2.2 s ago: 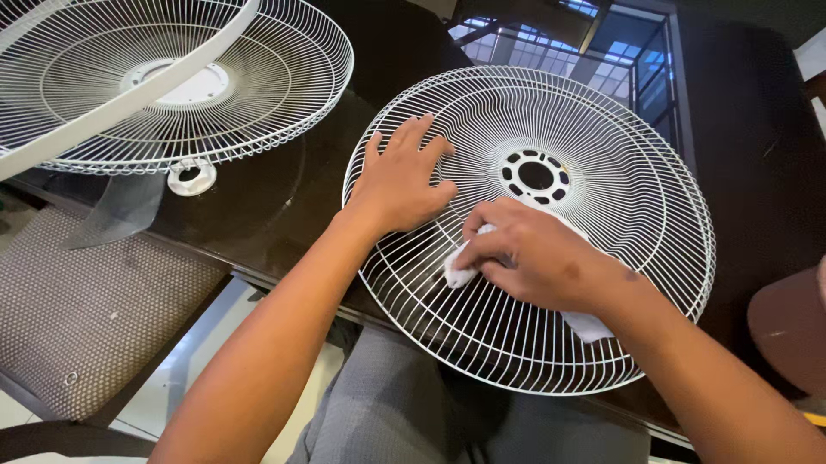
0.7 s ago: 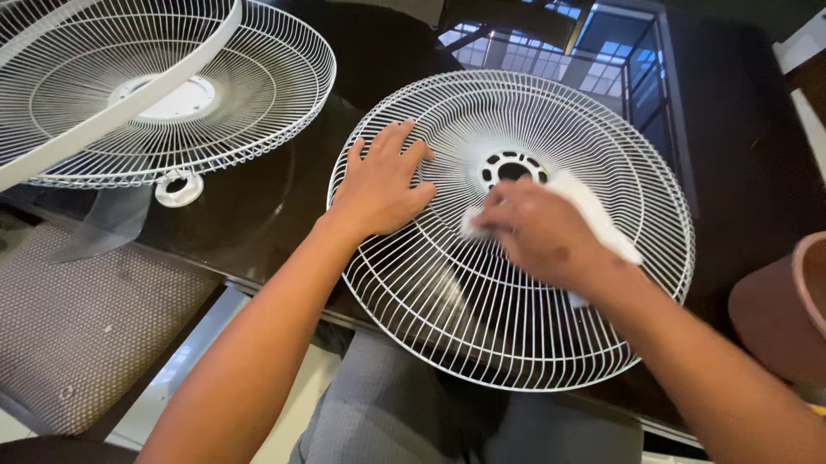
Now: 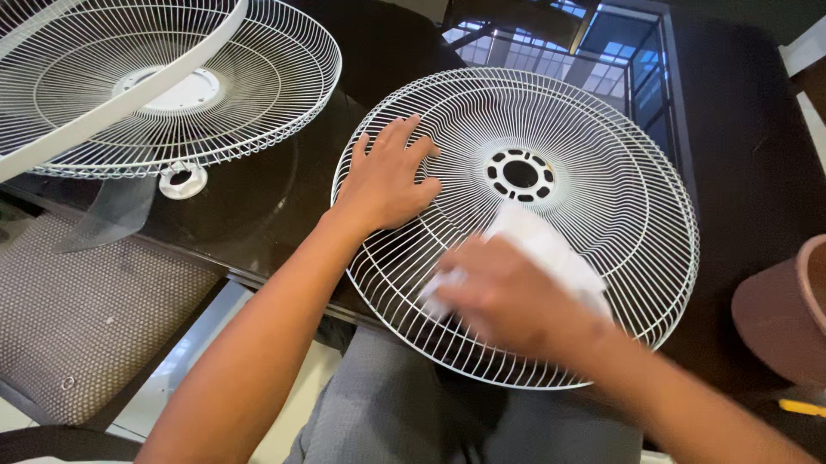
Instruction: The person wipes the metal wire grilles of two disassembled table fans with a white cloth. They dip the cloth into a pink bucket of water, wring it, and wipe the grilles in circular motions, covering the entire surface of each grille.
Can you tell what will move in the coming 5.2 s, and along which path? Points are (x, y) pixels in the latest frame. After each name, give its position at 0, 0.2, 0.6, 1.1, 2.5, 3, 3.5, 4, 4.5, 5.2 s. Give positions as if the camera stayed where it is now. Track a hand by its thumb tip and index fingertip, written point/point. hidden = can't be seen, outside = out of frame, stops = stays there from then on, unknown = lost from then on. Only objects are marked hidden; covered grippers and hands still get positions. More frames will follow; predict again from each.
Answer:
white cloth: (536, 255) (549, 245) (530, 275) (525, 269) (573, 267) (580, 211) (559, 204) (583, 196) (588, 200) (583, 221)
right hand: (455, 305)/(436, 304) (455, 293)/(447, 292) (440, 350)/(431, 341) (453, 347)/(442, 345) (520, 221)/(495, 221) (531, 233)/(492, 232) (540, 223)/(497, 217) (533, 215)/(509, 197) (532, 205)/(515, 190) (515, 275)/(494, 268)

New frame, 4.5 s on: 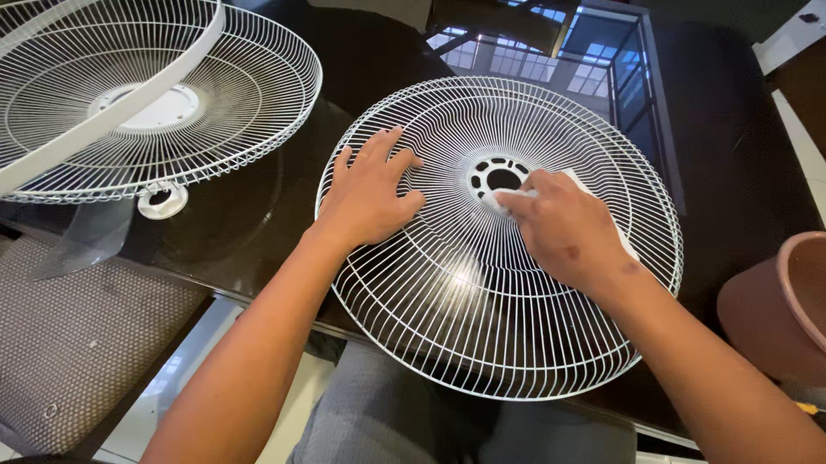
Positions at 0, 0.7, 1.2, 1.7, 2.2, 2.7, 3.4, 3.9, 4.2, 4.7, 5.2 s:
white cloth: (568, 206) (563, 228) (559, 247) (551, 268) (551, 270) (532, 301) (534, 246) (545, 223) (549, 220) (559, 256) (542, 285)
right hand: (514, 213)/(497, 198) (500, 283)/(479, 277) (496, 305)/(466, 303) (474, 331)/(453, 324) (474, 330)/(459, 327) (455, 404)/(448, 387) (499, 246)/(485, 245) (516, 242)/(493, 235) (518, 234)/(490, 232) (488, 316)/(458, 317) (478, 376)/(457, 365)

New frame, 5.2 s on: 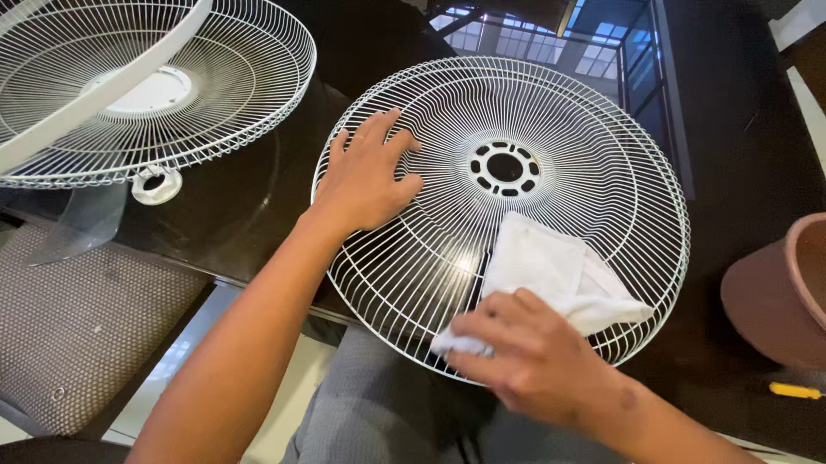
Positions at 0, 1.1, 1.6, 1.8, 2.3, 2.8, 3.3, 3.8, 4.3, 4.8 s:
white cloth: (545, 273) (560, 254) (580, 210) (576, 195) (569, 205) (583, 170) (555, 214) (557, 203) (570, 200) (585, 201)
left hand: (412, 183)/(413, 146) (413, 184)/(412, 149) (414, 184)/(415, 147) (412, 183)/(415, 148) (411, 185)/(412, 147) (401, 183)/(408, 135) (408, 182)/(405, 108) (412, 186)/(411, 111) (414, 186)/(412, 110) (414, 184)/(422, 118)
right hand: (478, 366)/(456, 355) (468, 316)/(461, 320) (513, 229)/(487, 229) (520, 219)/(491, 214) (525, 252)/(512, 187) (563, 184)/(598, 173) (496, 255)/(491, 238) (490, 251)/(484, 242) (489, 228)/(480, 219) (496, 204)/(492, 201)

